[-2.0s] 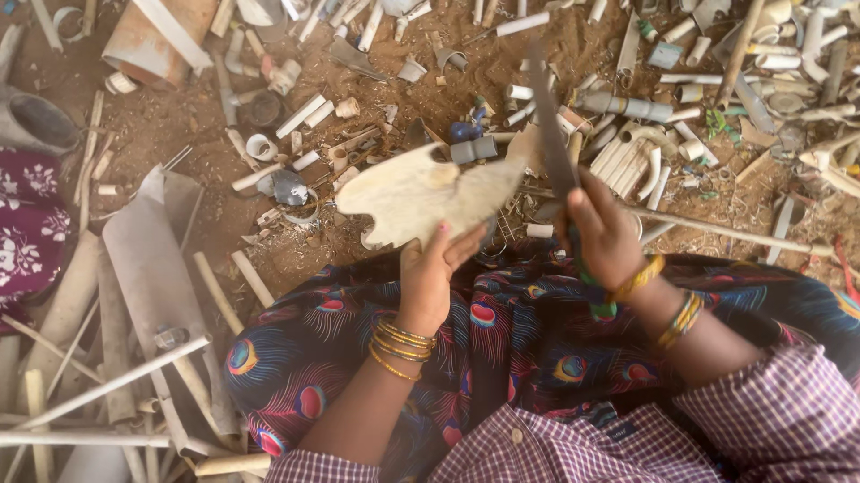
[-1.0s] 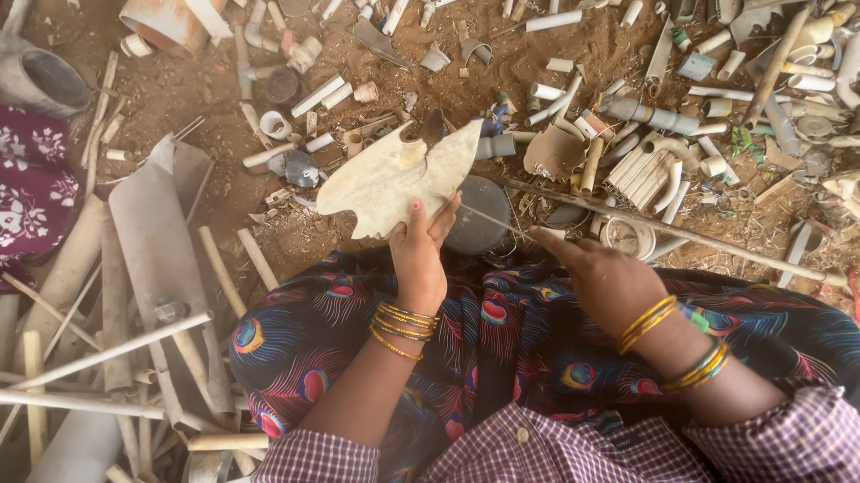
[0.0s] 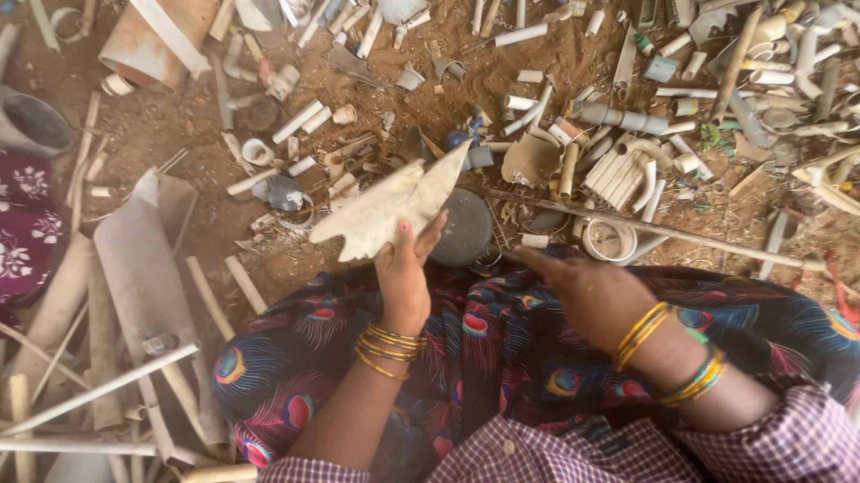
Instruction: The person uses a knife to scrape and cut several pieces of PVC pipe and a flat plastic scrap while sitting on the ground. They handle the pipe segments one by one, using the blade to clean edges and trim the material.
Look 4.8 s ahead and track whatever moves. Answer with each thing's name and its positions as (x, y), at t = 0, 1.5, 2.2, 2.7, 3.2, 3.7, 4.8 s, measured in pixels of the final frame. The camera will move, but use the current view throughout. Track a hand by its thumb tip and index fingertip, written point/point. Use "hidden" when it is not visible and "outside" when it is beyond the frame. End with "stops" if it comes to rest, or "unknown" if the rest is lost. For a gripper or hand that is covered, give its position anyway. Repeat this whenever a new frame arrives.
knife with green handle: (508, 255) (546, 224) (514, 233) (506, 233) (515, 222) (523, 209) (543, 207)
left hand: (403, 222)/(426, 213) (403, 221)/(426, 221) (407, 226)/(428, 223) (408, 226)/(427, 227) (407, 226)/(419, 237) (404, 224)/(417, 220) (407, 226)/(428, 222)
right hand: (562, 283)/(520, 239) (596, 268)/(561, 219) (565, 266)/(535, 221) (556, 263)/(527, 215) (560, 264)/(526, 216) (559, 260)/(535, 216) (581, 249)/(555, 208)

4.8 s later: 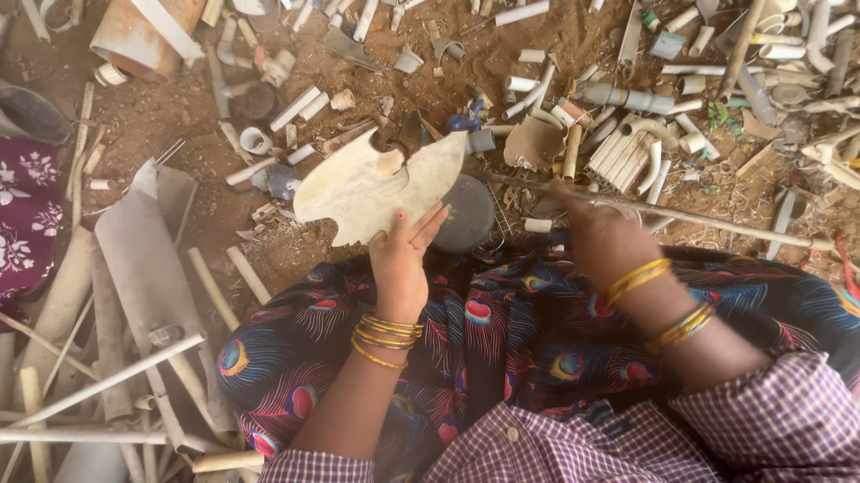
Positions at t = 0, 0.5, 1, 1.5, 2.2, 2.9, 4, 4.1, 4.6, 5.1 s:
knife with green handle: (540, 189) (605, 161) (537, 280) (533, 183) (494, 236) (482, 232) (490, 223) (498, 217) (500, 223) (563, 166)
flat cream plastic scrap: (380, 186) (465, 198) (460, 198) (430, 185) (452, 193) (452, 199) (437, 192) (433, 194) (400, 191) (343, 188)
left hand: (401, 212)/(423, 207) (456, 222)/(461, 216) (405, 208)/(420, 190) (407, 211)/(417, 203) (426, 220)/(436, 215) (426, 218)/(438, 220) (417, 215)/(422, 226) (412, 214)/(421, 213) (385, 210)/(391, 203) (347, 220)/(353, 220)
right hand: (580, 232)/(553, 190) (560, 196)/(563, 204) (533, 257)/(524, 227) (536, 227)/(540, 197) (500, 254)/(507, 243) (497, 256)/(506, 251) (506, 246)/(514, 242) (506, 241)/(514, 237) (515, 241)/(517, 228) (564, 180)/(567, 176)

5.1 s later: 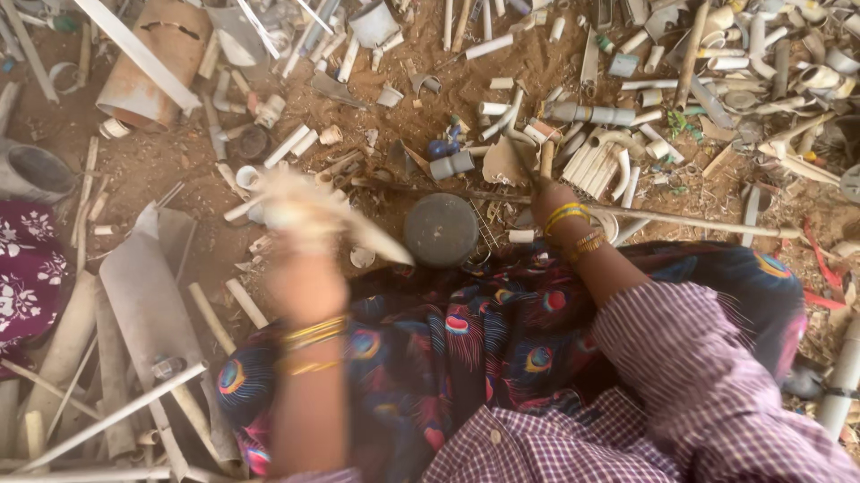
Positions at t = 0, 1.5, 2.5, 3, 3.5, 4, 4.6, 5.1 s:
knife with green handle: (532, 177) (522, 144) (477, 109) (388, 267) (459, 238) (454, 294) (450, 305) (451, 304)
curved tan broken PVC piece: (507, 162) (551, 142) (427, 106) (332, 228) (349, 220) (375, 219) (390, 219) (388, 218)
left hand: (327, 245)/(334, 244) (462, 245)/(452, 225) (402, 209)/(405, 207) (325, 236)/(357, 226) (348, 239)/(363, 230) (380, 242)/(390, 238) (387, 239)/(402, 231) (388, 239)/(400, 231)
right hand: (534, 190)/(537, 186) (509, 156)/(519, 161) (455, 139)/(459, 143) (414, 257)/(398, 237) (460, 253)/(463, 246) (459, 300)/(447, 257) (452, 311)/(441, 268) (455, 304)/(443, 262)

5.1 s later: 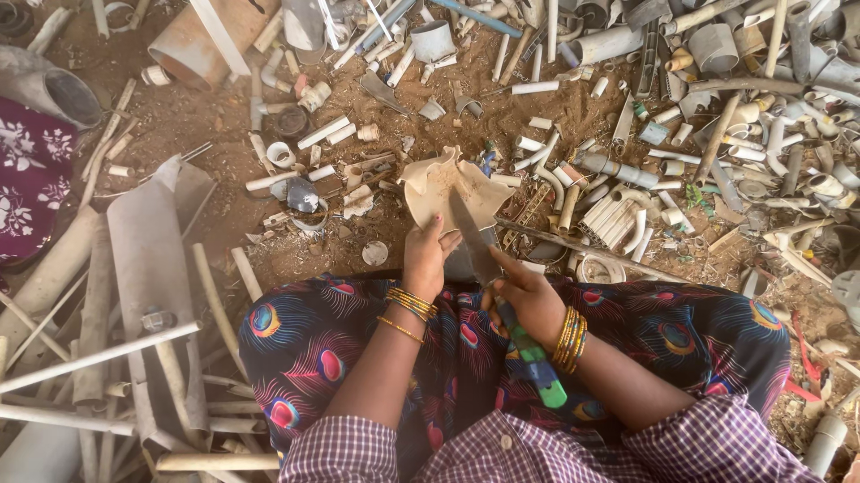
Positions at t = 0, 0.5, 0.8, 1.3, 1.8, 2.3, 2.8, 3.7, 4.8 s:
knife with green handle: (493, 282) (494, 280) (496, 276) (494, 276) (501, 273) (511, 266) (508, 270) (512, 263) (507, 261)
right hand: (500, 281)/(493, 244) (501, 279)/(496, 241) (501, 278)/(495, 240) (502, 279)/(495, 243) (509, 275)/(500, 238) (517, 273)/(509, 237) (512, 274)/(499, 237) (516, 268)/(508, 229) (519, 270)/(508, 230)

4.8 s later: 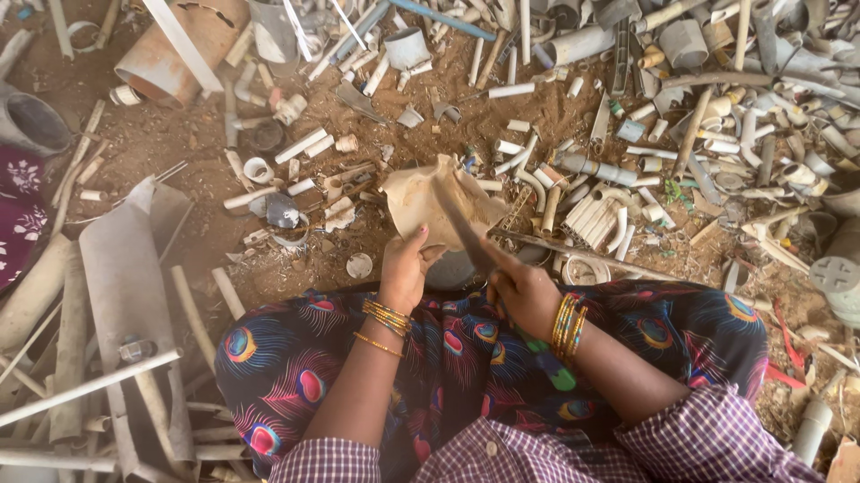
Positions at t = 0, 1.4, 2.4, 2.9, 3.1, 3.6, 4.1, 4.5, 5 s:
knife with green handle: (486, 266) (490, 246) (480, 247) (476, 255) (477, 256) (471, 266) (470, 259) (464, 270) (460, 265)
left hand: (422, 225)/(431, 223) (423, 229)/(431, 223) (422, 229)/(430, 225) (425, 229)/(433, 225) (424, 229)/(432, 224) (426, 233)/(437, 228) (423, 239)/(431, 242) (424, 241)/(441, 241) (424, 238)/(444, 243)
right hand: (499, 275)/(486, 234) (507, 278)/(494, 231) (504, 281)/(487, 236) (499, 291)/(483, 243) (498, 292)/(481, 244) (493, 301)/(472, 252) (496, 301)/(474, 255) (491, 306)/(470, 261) (489, 308)/(470, 262)

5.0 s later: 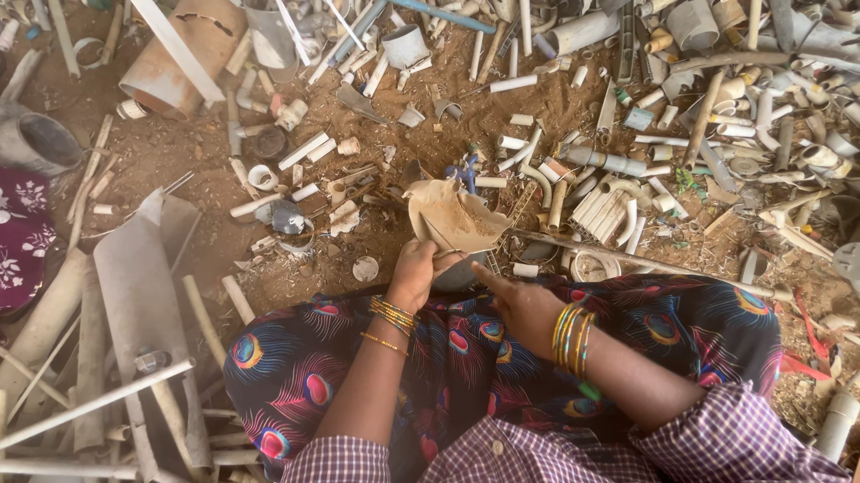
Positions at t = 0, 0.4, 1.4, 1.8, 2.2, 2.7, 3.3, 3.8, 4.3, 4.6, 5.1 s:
right hand: (500, 306)/(479, 260) (500, 321)/(473, 265) (504, 329)/(473, 262) (504, 330)/(479, 259) (505, 328)/(481, 258) (501, 332)/(479, 259) (499, 326)/(476, 259) (504, 318)/(484, 246) (503, 329)/(477, 260) stops

